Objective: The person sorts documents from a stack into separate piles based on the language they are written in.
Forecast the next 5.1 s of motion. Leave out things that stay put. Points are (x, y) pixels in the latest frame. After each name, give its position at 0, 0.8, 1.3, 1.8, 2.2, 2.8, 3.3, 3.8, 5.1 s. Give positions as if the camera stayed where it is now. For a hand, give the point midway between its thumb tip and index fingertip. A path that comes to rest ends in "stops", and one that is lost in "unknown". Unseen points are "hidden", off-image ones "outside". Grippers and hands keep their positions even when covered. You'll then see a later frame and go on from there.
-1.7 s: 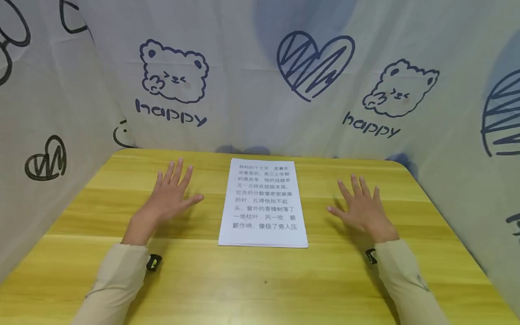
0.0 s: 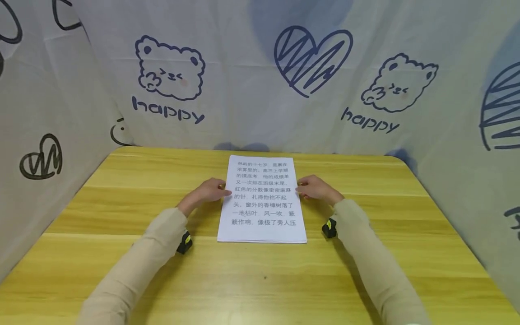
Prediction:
white sheet with Chinese text: (262, 195) (262, 196) (261, 196) (260, 196) (257, 192) (245, 186) (229, 183) (209, 183) (172, 195)
left hand: (230, 190) (232, 184) (228, 181) (226, 179) (220, 179) (208, 173) (193, 170) (176, 171) unknown
right hand: (293, 184) (292, 186) (290, 183) (292, 180) (291, 177) (283, 173) (269, 174) (250, 171) (213, 182)

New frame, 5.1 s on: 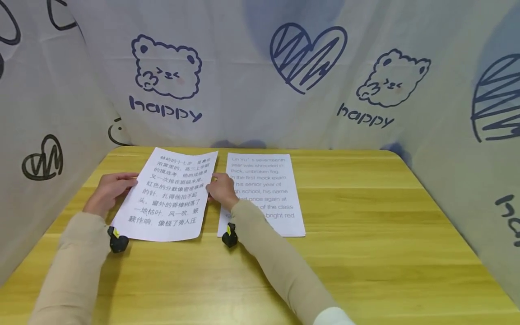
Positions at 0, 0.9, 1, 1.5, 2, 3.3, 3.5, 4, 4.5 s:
right hand: (212, 179) (208, 181) (208, 181) (209, 173) (234, 171) (286, 185) stops

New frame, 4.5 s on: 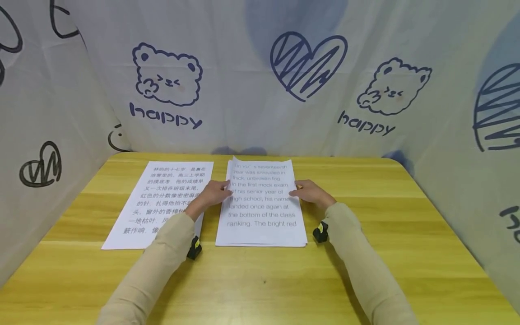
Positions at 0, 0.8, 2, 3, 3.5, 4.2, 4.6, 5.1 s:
white sheet with English text: (261, 200) (261, 197) (275, 187) (314, 187) (335, 195) (343, 199) stops
left hand: (231, 184) (229, 177) (235, 173) (275, 171) (295, 177) (303, 178) (305, 180) (307, 189)
right hand: (285, 188) (291, 177) (307, 169) (341, 170) (359, 177) (366, 180) (366, 182) (367, 186)

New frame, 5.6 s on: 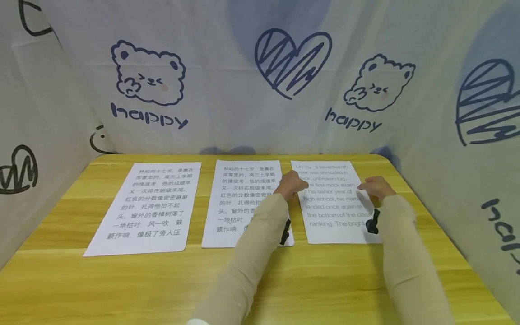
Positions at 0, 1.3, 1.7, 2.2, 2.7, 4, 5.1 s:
white sheet with Chinese text: (248, 200) (248, 200) (248, 200) (248, 200) (248, 201) (249, 198) (224, 169)
left hand: (298, 184) (218, 172) (213, 178) (213, 185) (216, 185) (213, 179) (188, 156)
right hand: (358, 183) (294, 166) (282, 174) (281, 182) (279, 185) (278, 176) (261, 155)

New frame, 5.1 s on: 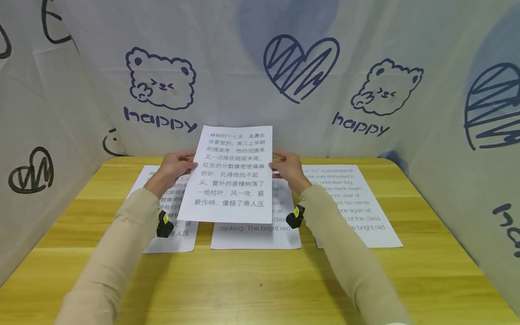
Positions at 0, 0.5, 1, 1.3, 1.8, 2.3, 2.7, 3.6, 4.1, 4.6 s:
white sheet with Chinese text: (232, 172) (209, 178) (189, 180) (178, 187) (169, 194) (162, 201) (164, 204) stops
left hand: (197, 159) (176, 165) (154, 168) (147, 172) (137, 179) (129, 184) (134, 186) (136, 183) (170, 174) (207, 175)
right hand: (268, 158) (245, 160) (229, 169) (222, 173) (212, 179) (205, 184) (205, 186) (206, 189) (235, 179) (280, 177)

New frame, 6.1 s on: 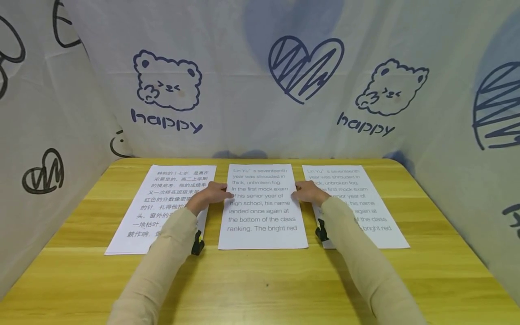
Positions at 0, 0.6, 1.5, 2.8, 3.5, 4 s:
white sheet with English text: (262, 203) (262, 202) (261, 195) (309, 174) (340, 195) (347, 200)
left hand: (231, 188) (232, 185) (226, 179) (269, 161) (299, 178) (306, 185)
right hand: (288, 192) (289, 183) (293, 176) (337, 158) (365, 172) (373, 181)

